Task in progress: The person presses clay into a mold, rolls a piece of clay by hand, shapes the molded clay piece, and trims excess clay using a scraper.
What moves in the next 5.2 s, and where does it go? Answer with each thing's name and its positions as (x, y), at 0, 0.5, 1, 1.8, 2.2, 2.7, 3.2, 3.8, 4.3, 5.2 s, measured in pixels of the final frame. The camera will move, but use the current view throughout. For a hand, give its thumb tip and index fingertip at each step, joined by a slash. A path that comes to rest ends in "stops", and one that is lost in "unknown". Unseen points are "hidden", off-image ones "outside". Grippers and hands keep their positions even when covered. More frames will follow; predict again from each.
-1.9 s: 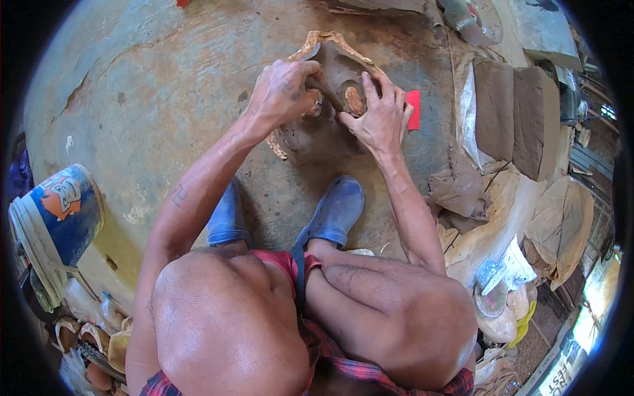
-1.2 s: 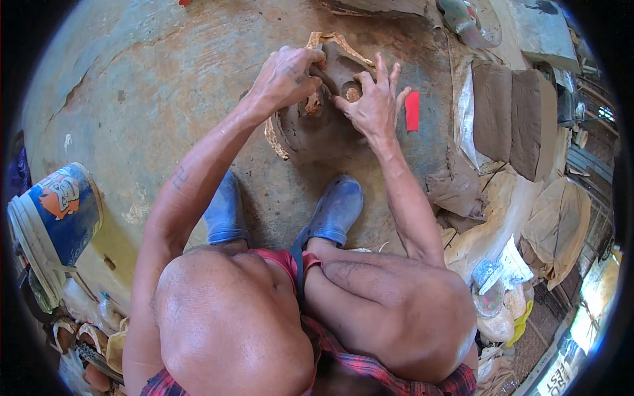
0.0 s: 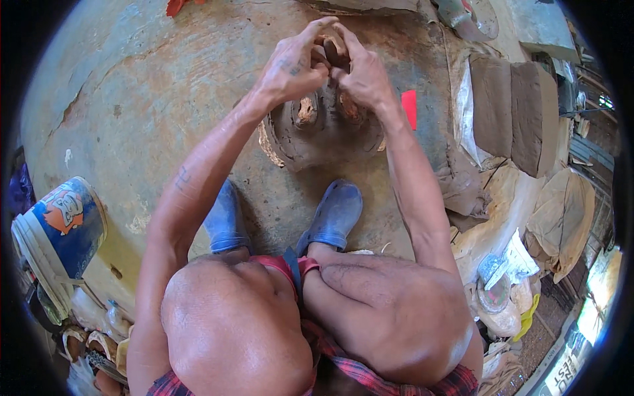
rolled clay coil: (331, 51) (341, 59) (361, 69) (363, 95) (356, 105) (364, 106) (368, 111) (364, 116) (369, 128) hidden
left hand: (323, 65)/(337, 26) (342, 123)/(308, 72) (332, 114)/(325, 59) (325, 91)/(353, 48) (263, 87)/(256, 68) (261, 88)/(259, 73) (266, 85)/(265, 72) (263, 88)/(268, 80) (269, 85)/(274, 79) (264, 86)/(266, 79)
right hand: (333, 69)/(341, 28) (331, 68)/(345, 29) (357, 71)/(364, 57) (371, 102)/(368, 90) (369, 110)/(361, 89) (370, 112)/(367, 92) (372, 119)/(373, 99) (366, 130)/(371, 107) (362, 137)/(374, 119) (338, 147)/(347, 156)

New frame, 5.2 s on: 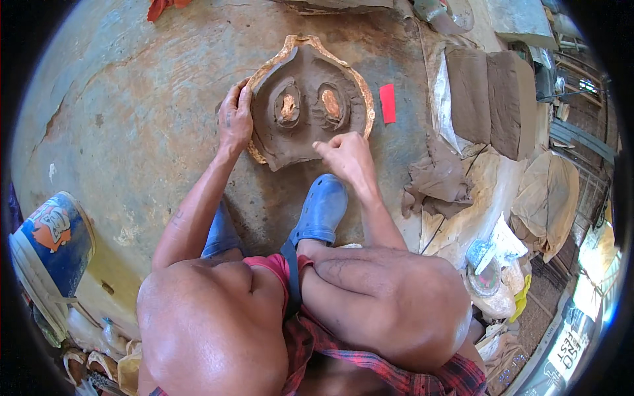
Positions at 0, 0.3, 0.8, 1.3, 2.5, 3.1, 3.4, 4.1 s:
left hand: (247, 87)/(249, 80) (250, 87)/(251, 81) (247, 89)/(251, 82) (246, 89)/(250, 82) (247, 89)/(250, 82) (246, 88)/(249, 81) (248, 88)/(250, 81) (241, 113)/(241, 105)
right hand: (322, 143)/(331, 151) (359, 121)/(363, 124) (364, 124)/(347, 85) (339, 160)/(361, 118) (336, 132)/(368, 102) (340, 131)/(367, 85) (344, 130)/(367, 81) (319, 159)/(319, 148)

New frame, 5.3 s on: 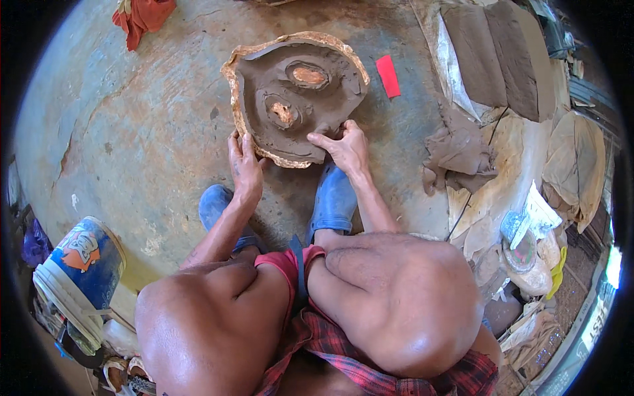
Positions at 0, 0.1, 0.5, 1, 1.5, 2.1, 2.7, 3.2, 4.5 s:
right hand: (314, 137)/(335, 127) (311, 135)/(332, 127) (313, 129)/(332, 130) (320, 117)/(338, 126) (326, 108)/(344, 124) (338, 98)/(352, 111) (364, 112)/(357, 80) (366, 124)/(344, 87) (346, 154)/(311, 139)

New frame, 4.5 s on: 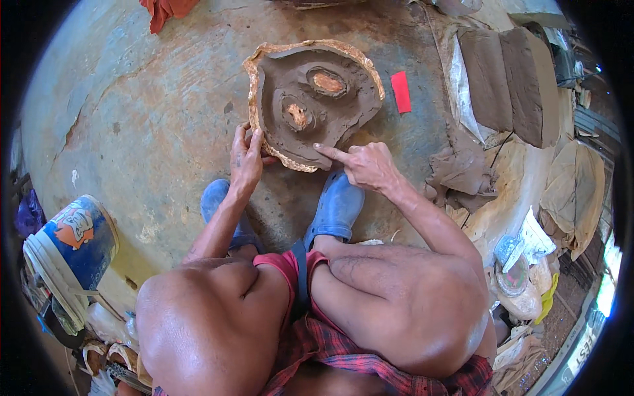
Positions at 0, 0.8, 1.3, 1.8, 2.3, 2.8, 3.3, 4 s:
clay-lined plaster mold: (313, 101) (314, 101) (296, 97) (309, 93) (310, 95) (303, 94) (303, 94) (314, 101)
small piece of clay: hidden hidden hidden (487, 195) (446, 166) (321, 103) (273, 124) (296, 41)
left hand: (259, 128)/(257, 121) (259, 129)/(260, 122) (233, 100)/(238, 97) (244, 71)/(248, 73) (247, 80)/(250, 82) (244, 74)/(254, 62) (274, 117)/(288, 130) (256, 98)/(254, 93)
right hand: (351, 162)/(319, 145) (377, 137)/(361, 101) (421, 159)/(429, 154) (483, 195)/(490, 189) (509, 192)/(511, 194) (330, 117)/(327, 85) (283, 129)/(270, 110) (303, 43)/(298, 35)

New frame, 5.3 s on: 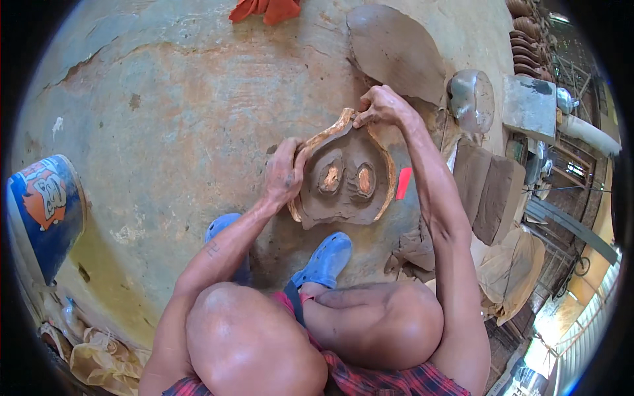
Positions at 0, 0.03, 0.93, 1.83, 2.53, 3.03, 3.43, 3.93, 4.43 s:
clay-lined plaster mold: (345, 172) (344, 172) (333, 188) (335, 184) (339, 181) stops
small piece of clay: (359, 119) (361, 119) (377, 150) hidden hidden hidden hidden hidden hidden
left hand: (306, 147)/(303, 144) (309, 146)/(305, 143) (328, 132)/(322, 130) (325, 132)/(317, 129) (306, 145)/(300, 143) (310, 145)/(304, 144) stops
right hand: (358, 128)/(363, 116) (362, 130)/(368, 119) (374, 155)/(383, 145) (388, 150)/(388, 149) (367, 135)/(376, 147) (370, 132)/(380, 145) (373, 131)/(381, 145) (381, 135)/(393, 122) (366, 144)/(370, 129)

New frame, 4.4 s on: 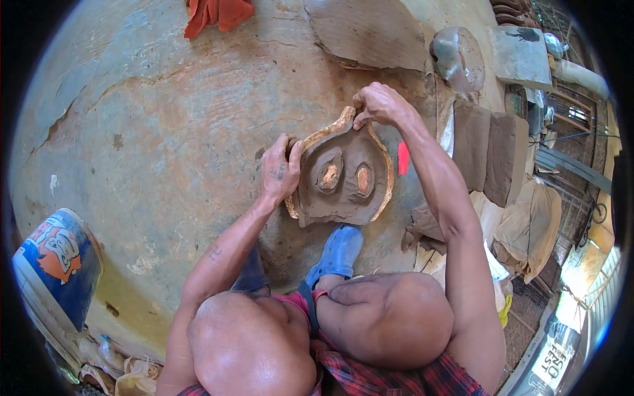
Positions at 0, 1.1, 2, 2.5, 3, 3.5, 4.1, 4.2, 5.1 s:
clay-lined plaster mold: (342, 171) (353, 176) (333, 153) (342, 154) stops
red plastic scraper: (403, 158) (403, 158) (406, 152) (401, 139) (286, 150) (292, 166) (346, 223) (349, 214) (433, 198)
thin strip of excess clay: hidden hidden hidden hidden (316, 173) (327, 188) (315, 206) (307, 211) hidden
left hand: (300, 142)/(294, 142) (327, 175)/(323, 165) (280, 115)/(272, 122) (306, 162)/(290, 156) (337, 190)/(328, 193) (346, 200)/(341, 201) (335, 211)/(337, 212) (331, 219)/(329, 218) (364, 176)/(350, 161)
right hand: (358, 127)/(360, 110) (439, 208)/(445, 197) (395, 158)/(408, 149) (390, 146)/(392, 141) (312, 154)/(316, 151) (320, 173)/(323, 167) (357, 220)/(362, 213) (369, 211)/(373, 207) (449, 216)/(451, 211)

